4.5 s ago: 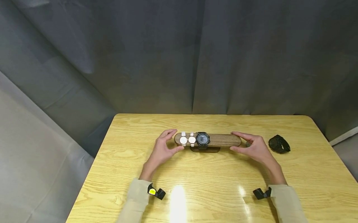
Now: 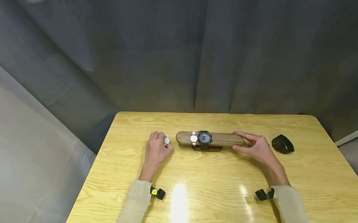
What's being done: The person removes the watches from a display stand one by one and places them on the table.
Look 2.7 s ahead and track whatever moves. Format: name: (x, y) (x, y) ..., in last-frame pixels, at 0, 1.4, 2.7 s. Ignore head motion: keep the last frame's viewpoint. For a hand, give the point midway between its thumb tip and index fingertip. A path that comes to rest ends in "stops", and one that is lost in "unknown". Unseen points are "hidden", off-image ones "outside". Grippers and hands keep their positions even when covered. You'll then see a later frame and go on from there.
white-faced watch with pale silver band: (166, 141) (163, 141) (158, 140)
left hand: (171, 141) (168, 141) (199, 138)

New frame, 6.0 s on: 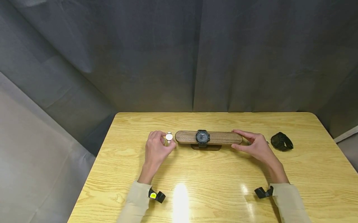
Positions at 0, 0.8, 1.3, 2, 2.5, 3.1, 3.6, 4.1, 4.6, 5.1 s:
white-faced watch with rose-gold trim: (169, 138) (148, 139) (143, 142) (142, 144) (142, 145) (138, 145) stops
left hand: (175, 138) (155, 140) (149, 143) (148, 145) (148, 146) (152, 140) (170, 136) (189, 137) (202, 139) (206, 139)

